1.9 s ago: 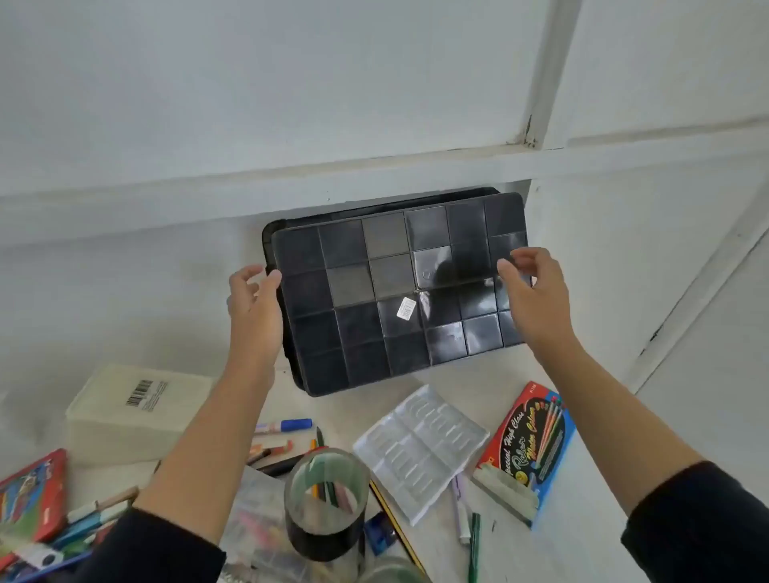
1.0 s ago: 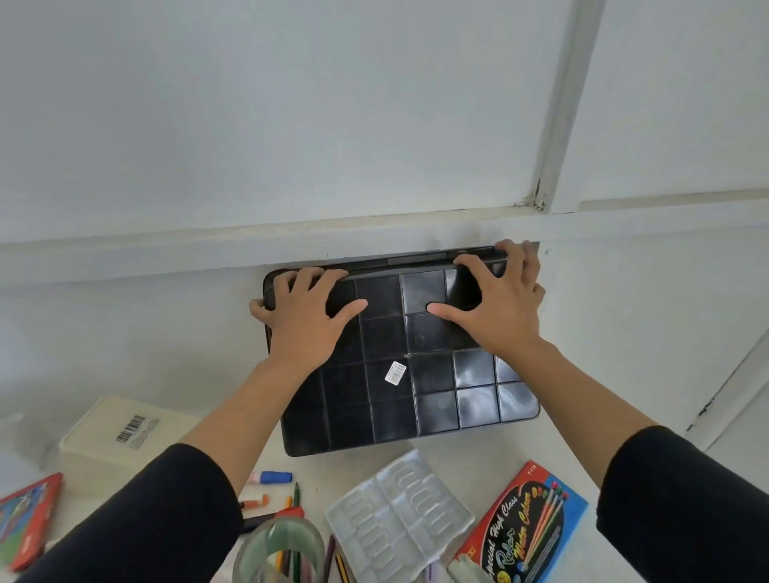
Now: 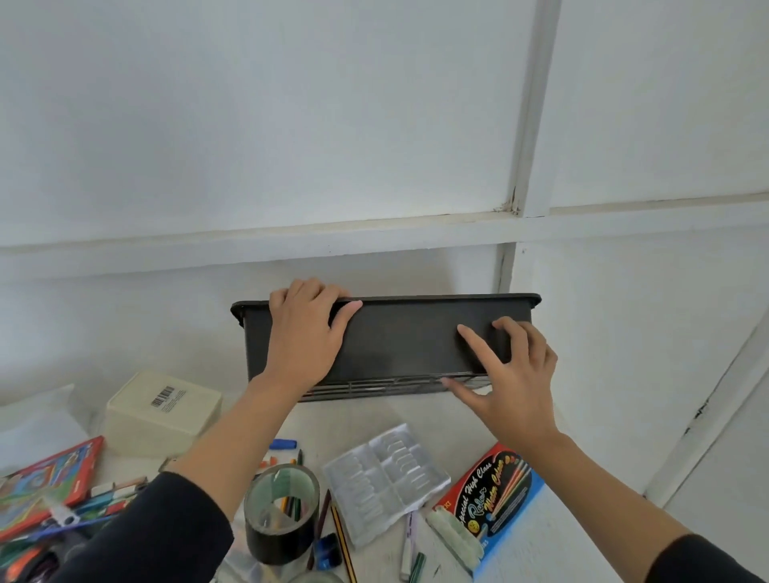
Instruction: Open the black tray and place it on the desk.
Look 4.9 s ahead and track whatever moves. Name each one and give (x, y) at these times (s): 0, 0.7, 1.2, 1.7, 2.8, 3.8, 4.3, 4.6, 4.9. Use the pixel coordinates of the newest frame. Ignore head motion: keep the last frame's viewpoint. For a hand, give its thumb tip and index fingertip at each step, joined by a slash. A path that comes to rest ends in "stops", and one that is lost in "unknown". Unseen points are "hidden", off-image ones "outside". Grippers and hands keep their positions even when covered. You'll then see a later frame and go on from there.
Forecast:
black two-compartment tray: (387, 345) (391, 375) (400, 403) (414, 402) (411, 403) (402, 398) (402, 407) stops
black tape roll: (282, 513) (282, 513) (282, 513) (282, 513) (276, 506) (346, 384) (406, 356) (428, 354) (421, 371)
white plastic paint tray: (384, 481) (375, 483) (403, 552) (410, 555) stops
red and blue pencil box: (484, 505) (505, 483) (519, 510) (528, 550) stops
left hand: (353, 300)/(346, 303) (345, 347)/(339, 345) (352, 406)/(352, 398) (373, 443)/(372, 434) (297, 500)/(268, 468) (346, 381)/(325, 377) (410, 359)/(392, 354) (438, 368)/(423, 363) (433, 383)/(413, 380)
right hand: (450, 377)/(469, 329) (410, 516)/(389, 482) outside/(413, 550) (456, 498)/(447, 470) (415, 450)/(439, 454) (412, 453)/(441, 453) (457, 423)/(470, 435) (485, 384)/(484, 367) (484, 393)/(481, 362)

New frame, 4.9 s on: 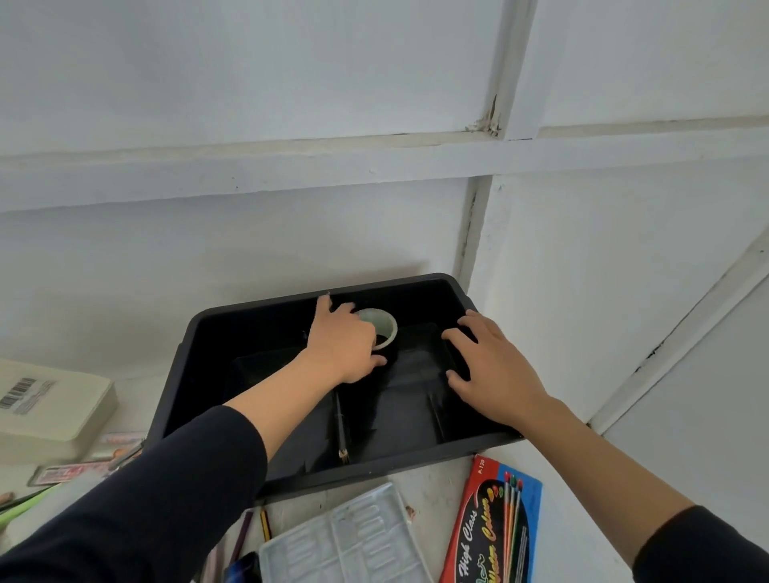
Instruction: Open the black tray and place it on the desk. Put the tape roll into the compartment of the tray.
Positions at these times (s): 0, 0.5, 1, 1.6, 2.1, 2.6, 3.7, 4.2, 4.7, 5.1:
black tape roll: outside outside outside outside outside outside (353, 455) (330, 373) (298, 402) (299, 398)
black tape roll: outside outside outside outside outside outside (222, 431) (236, 401) (233, 429) (240, 370)
left hand: (386, 353)/(362, 348) (356, 344)/(362, 337) (264, 462)/(248, 500) (273, 453)/(257, 488) outside outside (194, 394)/(208, 388) (215, 366)/(233, 358) (218, 388)/(236, 392) (215, 340)/(232, 341)
right hand: (445, 366)/(443, 327) (443, 364)/(442, 350) (319, 406)/(316, 371) (323, 410)/(330, 401) (84, 534)/(79, 527) outside (353, 420)/(342, 416) (339, 343)/(328, 340) (303, 372)/(288, 368) (303, 360)/(289, 361)

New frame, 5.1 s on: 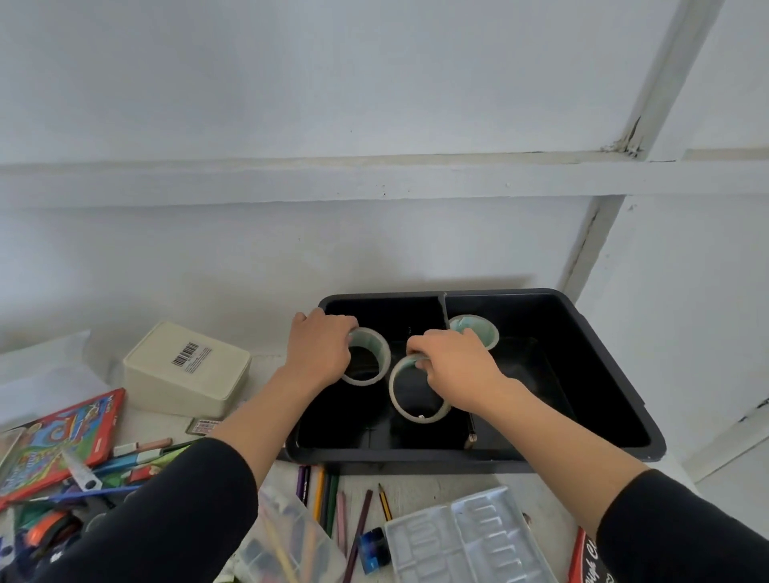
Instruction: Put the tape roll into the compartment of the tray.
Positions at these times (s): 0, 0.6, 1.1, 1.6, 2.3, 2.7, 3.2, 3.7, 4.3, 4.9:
black tape roll: (475, 334) (475, 334) (475, 334) (475, 334) (471, 335) (438, 307) (348, 389) (352, 398) stops
black tape roll: (419, 391) (410, 340) (408, 338) (410, 332) (413, 345) stops
black tape roll: (363, 358) (362, 338) (364, 332) (361, 330) (358, 341) stops
left hand: (342, 328)/(354, 331) (357, 314)/(357, 311) (363, 348)/(367, 347) (366, 349)/(373, 341) (351, 370)/(364, 354) (312, 359)/(323, 329) (304, 362)/(321, 335) (307, 372)/(320, 342) outside outside
right hand: (425, 355)/(410, 355) (429, 320)/(412, 314) (424, 354)/(419, 358) (420, 346)/(413, 346) (483, 357)/(476, 352) (447, 329)/(441, 311) (361, 420)/(353, 419) (358, 422)/(346, 399) (108, 512)/(99, 514) outside

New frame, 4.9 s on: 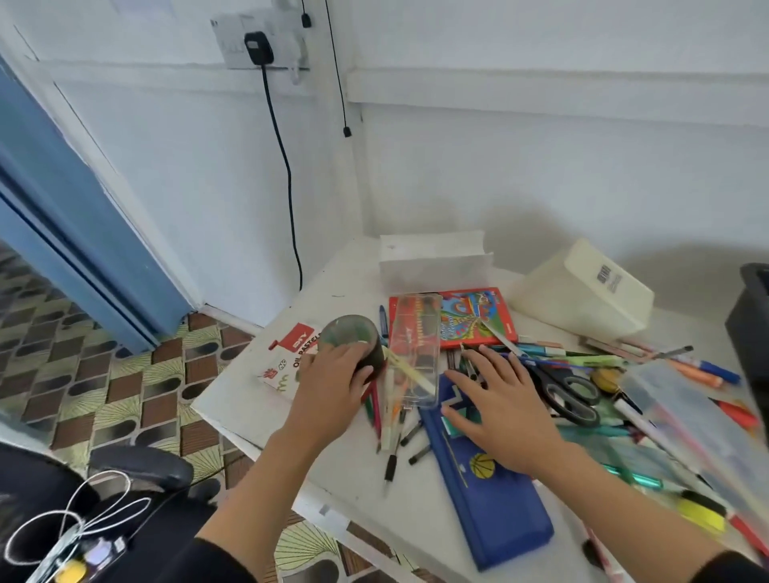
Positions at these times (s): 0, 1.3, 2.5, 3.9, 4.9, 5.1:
black tape roll: (352, 345) outside outside stops
clear plastic compartment case: (703, 439) (703, 439) (703, 439) (692, 471) (694, 481) (690, 482)
left hand: (367, 363)/(370, 347) outside outside outside outside outside
right hand: (446, 407)/(448, 378) outside outside outside outside outside

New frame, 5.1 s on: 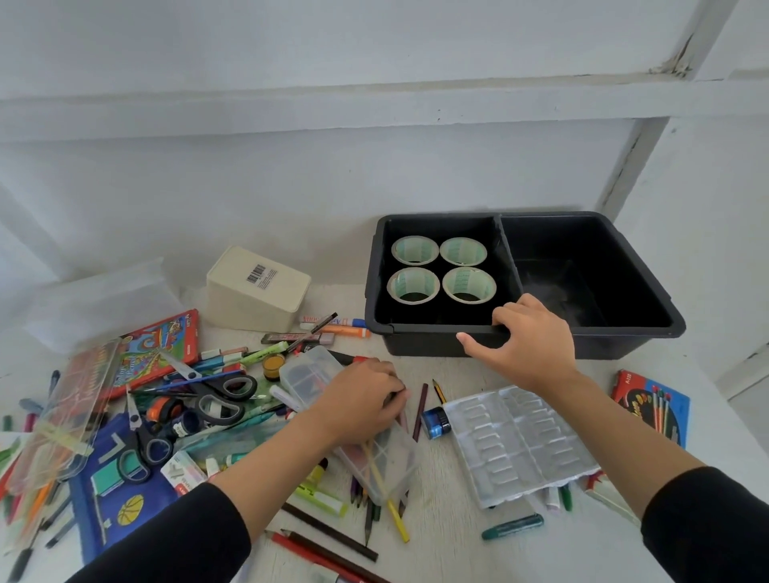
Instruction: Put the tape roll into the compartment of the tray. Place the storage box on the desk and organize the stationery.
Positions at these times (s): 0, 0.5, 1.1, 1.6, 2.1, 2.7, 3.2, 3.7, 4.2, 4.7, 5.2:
cream desk organizer box: (256, 290) (256, 290) (256, 290) (257, 288) (247, 288) (263, 282) (281, 279) (275, 266) (318, 285) (344, 284) (339, 281)
clear plastic compartment case: (351, 426) (349, 426) (361, 413) stops
left hand: (407, 387)/(396, 403) (384, 378)/(377, 393) (263, 324)/(265, 327) (241, 271)/(230, 242) (240, 299)/(220, 246) (272, 264)/(249, 234) (237, 258)/(251, 239) (227, 225)/(262, 247) (284, 245)/(305, 262) (313, 250)/(325, 261) (292, 255)/(303, 265)
right hand: (461, 333)/(504, 343) (464, 340)/(506, 348) (340, 326)/(341, 326) (298, 317)/(311, 312) (286, 330)/(298, 319) (285, 312)/(294, 314) (309, 288)/(316, 283) (284, 245)/(308, 234) (327, 256)/(328, 258) (354, 266)/(362, 233) (318, 257)/(325, 229)

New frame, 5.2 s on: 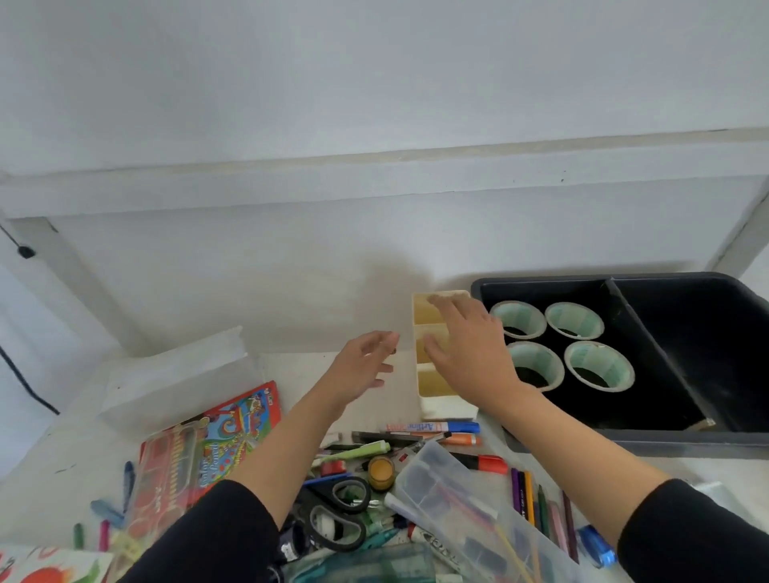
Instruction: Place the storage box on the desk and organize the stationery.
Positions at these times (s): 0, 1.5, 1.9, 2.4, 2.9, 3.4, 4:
translucent white tiered organizer: (180, 379) (231, 328) (310, 332) (344, 342) (362, 338) (355, 342) (346, 340)
left hand: (398, 331)/(402, 338) (162, 309)/(188, 302) (275, 298)/(288, 298) (325, 314)/(332, 318) (360, 316)/(350, 273) (354, 320)/(341, 279) (343, 318)/(330, 278)
right hand: (428, 333)/(431, 299) (240, 353)/(264, 307) (308, 318)/(319, 300) (364, 274)/(352, 291) (386, 272)/(380, 279) (372, 284)/(358, 299) (357, 278)/(362, 299)

